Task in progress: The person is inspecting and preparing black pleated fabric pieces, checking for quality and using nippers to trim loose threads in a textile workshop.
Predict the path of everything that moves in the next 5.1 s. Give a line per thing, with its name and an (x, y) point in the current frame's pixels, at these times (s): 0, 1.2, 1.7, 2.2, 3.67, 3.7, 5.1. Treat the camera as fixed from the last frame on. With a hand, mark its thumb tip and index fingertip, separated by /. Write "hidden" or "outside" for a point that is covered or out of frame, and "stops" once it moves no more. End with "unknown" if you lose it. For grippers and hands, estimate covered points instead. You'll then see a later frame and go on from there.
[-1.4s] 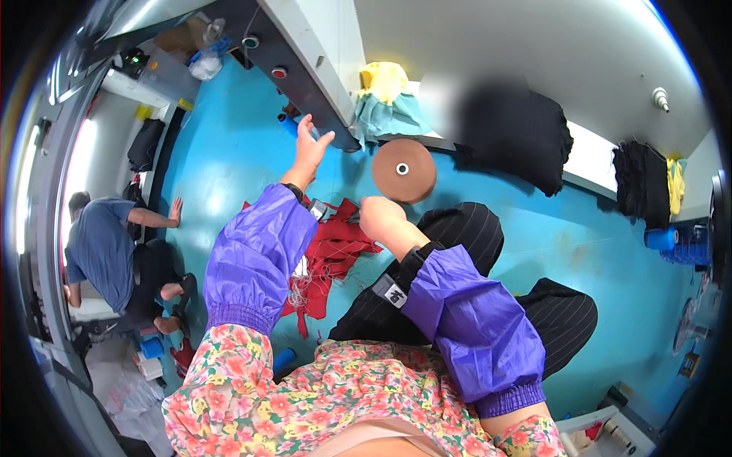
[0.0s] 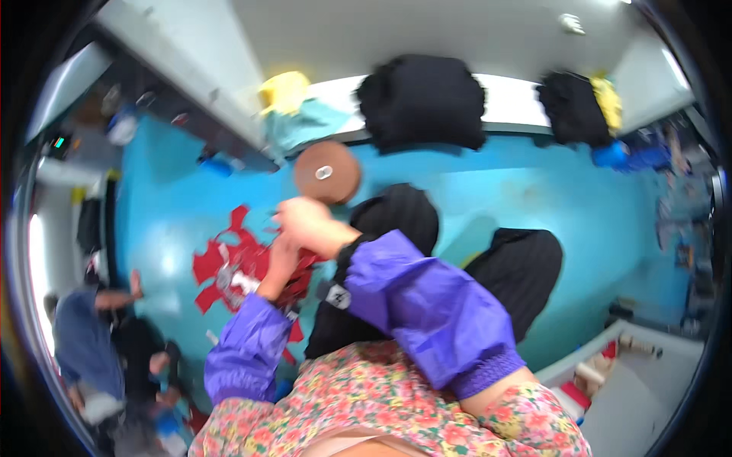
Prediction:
black pleated fabric piece: (572, 107) (572, 107) (572, 107) (572, 107) (582, 114) (585, 114) (438, 254)
small black thread nippers: hidden (353, 189) (504, 176) (605, 241) (616, 143) (620, 141) hidden
left hand: (297, 236)/(304, 229) (354, 293)/(354, 288) (362, 290)/(365, 281) (399, 306)/(406, 273) (451, 275)/(443, 254) (454, 275)/(445, 255) (360, 234)/(364, 218)
right hand: (276, 223)/(286, 221) (356, 201)/(360, 203) (485, 183)/(478, 187) (604, 225)/(599, 227) (606, 128)/(606, 132) (610, 126)/(609, 129) (501, 289)/(497, 273)

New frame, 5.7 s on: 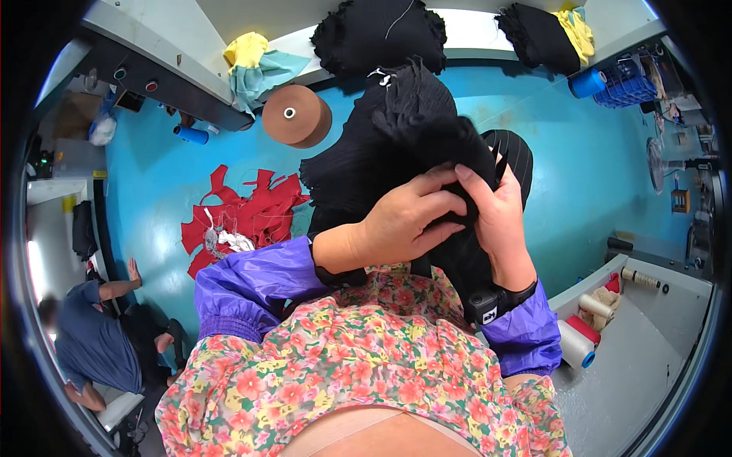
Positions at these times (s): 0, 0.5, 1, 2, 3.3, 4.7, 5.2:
black pleated fabric piece: (395, 143) (401, 154) (407, 151) (482, 149) (446, 143) (487, 183) (500, 181)
small black thread nippers: hidden (436, 224) (448, 229) (581, 181) hidden (535, 161) (556, 146)
left hand: (452, 224)/(457, 210) (345, 148)/(354, 145) (375, 126)/(381, 133) (470, 114)/(471, 106) (333, 177)/(351, 148) (508, 128)/(507, 127) (507, 115)/(508, 114)
right hand: (465, 166)/(461, 148) (433, 225)/(415, 195) (446, 218)/(426, 192) (552, 181)/(550, 153) (515, 193)/(515, 171) (516, 160)/(512, 149) (535, 140)/(533, 135)

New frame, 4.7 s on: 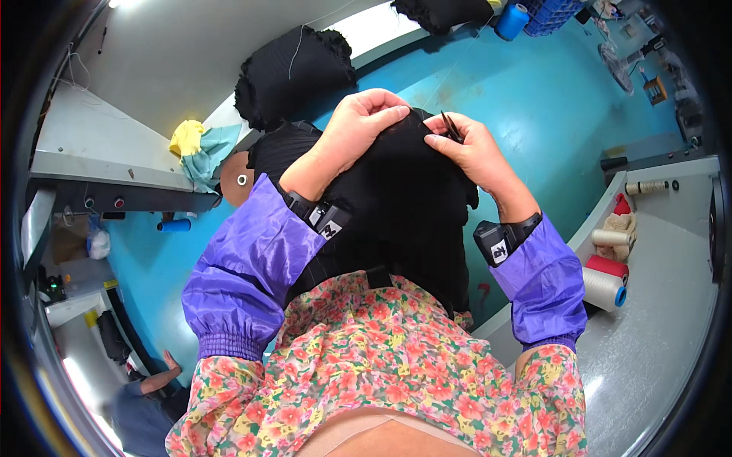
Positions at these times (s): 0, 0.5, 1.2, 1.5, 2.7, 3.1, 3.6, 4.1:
black pleated fabric piece: (383, 183) (382, 177) (379, 182) (381, 179) (400, 162) (407, 159) (393, 195) (396, 190)
small black thread nippers: (452, 129) (457, 104) (443, 103) (460, 121) (557, 136) (564, 138) (507, 166) hidden
left hand: (405, 112)/(407, 111) (392, 103)/(394, 101) (405, 111)/(411, 116) (395, 97)/(401, 97) (380, 84)/(386, 78) (381, 82)/(385, 77) (406, 172)/(413, 165) (404, 153)/(407, 141)
right hand: (428, 139)/(424, 130) (430, 111)/(429, 106) (420, 110)/(416, 109) (440, 131)/(440, 132) (535, 140)/(539, 143) (545, 141)/(547, 148) (498, 173)/(505, 172) (525, 159)/(530, 162)

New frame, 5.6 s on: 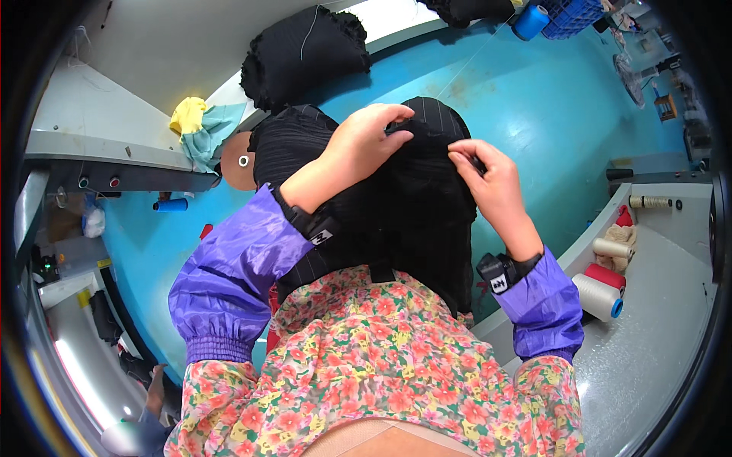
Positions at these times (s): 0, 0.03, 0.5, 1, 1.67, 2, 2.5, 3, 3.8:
black pleated fabric piece: (389, 189) (389, 188) (391, 183) (393, 175) (395, 168) (414, 188) (395, 189) (398, 175) (395, 168)
small black thread nippers: (477, 163) (472, 158) (461, 132) (480, 140) (529, 127) (512, 206) (472, 139) (487, 122) (477, 108)
left hand: (407, 134)/(409, 115) (409, 133)/(410, 115) (417, 115)/(419, 112) (410, 100)/(411, 98) (400, 81)/(401, 78) (397, 198)/(399, 193) (426, 137)/(426, 119) (418, 100)/(421, 98) (400, 80)/(402, 81)
right hand: (454, 158)/(456, 151) (452, 155)/(454, 147) (439, 141)/(447, 122) (458, 143)/(466, 143) (506, 134)/(512, 136) (498, 215)/(501, 209) (452, 141)/(453, 132) (465, 125)/(465, 128) (453, 109)/(455, 117)

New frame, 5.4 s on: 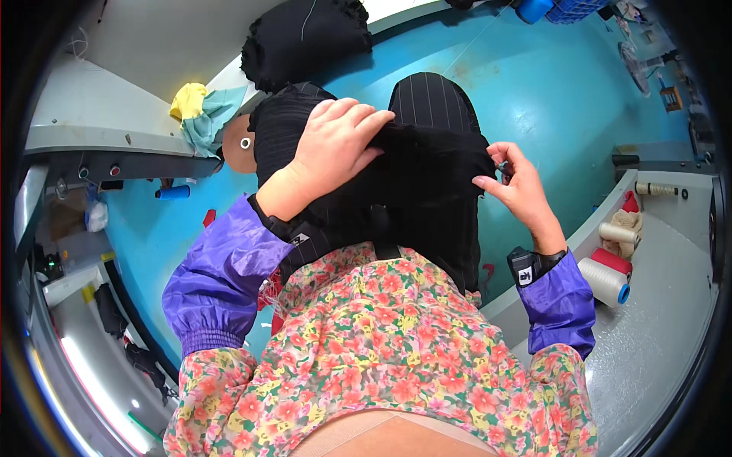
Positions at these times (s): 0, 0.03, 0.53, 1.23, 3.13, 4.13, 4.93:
black pleated fabric piece: (395, 166) (394, 165) (380, 162) (382, 166) (367, 172) (373, 169) (371, 164)
small black thread nippers: (504, 170) (503, 170) (491, 117) hidden (426, 96) (435, 92) (457, 94)
left hand: (374, 149)/(389, 115) (371, 144)/(385, 112) (348, 125)/(338, 130) (398, 110)/(388, 94) (367, 92)/(375, 93) (369, 91)/(377, 92) (368, 82)/(376, 84)
right hand: (482, 172)/(491, 162) (480, 171)/(489, 161) (472, 112)/(474, 112) (461, 99)/(465, 88) (403, 97)/(400, 95) (412, 101)/(411, 100) (430, 97)/(434, 100)

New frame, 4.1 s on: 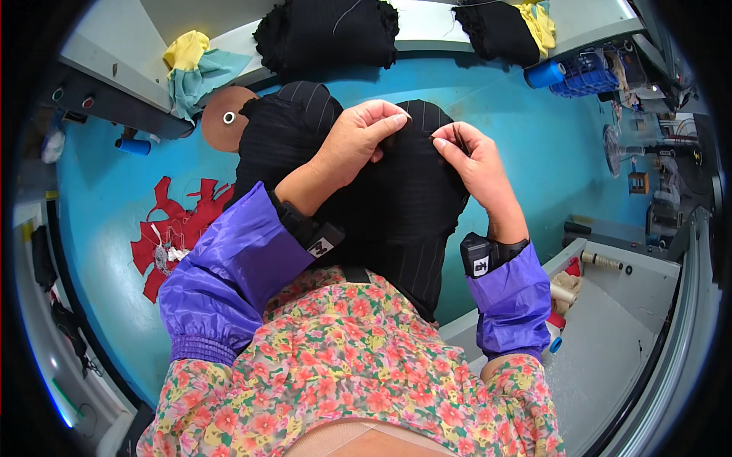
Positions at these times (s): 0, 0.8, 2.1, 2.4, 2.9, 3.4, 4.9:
black pleated fabric piece: (377, 194) (379, 190) (425, 216) (440, 215) (440, 209) (431, 215) (421, 215)
small black thread nippers: (461, 142) (483, 153) (525, 217) (523, 217) (509, 214) (514, 209) (504, 214)
left hand: (403, 118)/(408, 121) (409, 110)/(413, 114) (481, 168)/(481, 174) (490, 170)/(488, 177) (473, 168)/(470, 175) (474, 195)/(477, 186) (457, 183)/(456, 171)
right hand: (437, 143)/(435, 140) (458, 146)/(459, 149) (507, 207)/(506, 209) (511, 210)/(509, 211) (493, 202)/(491, 204) (498, 200)/(497, 202) (491, 202)/(493, 195)

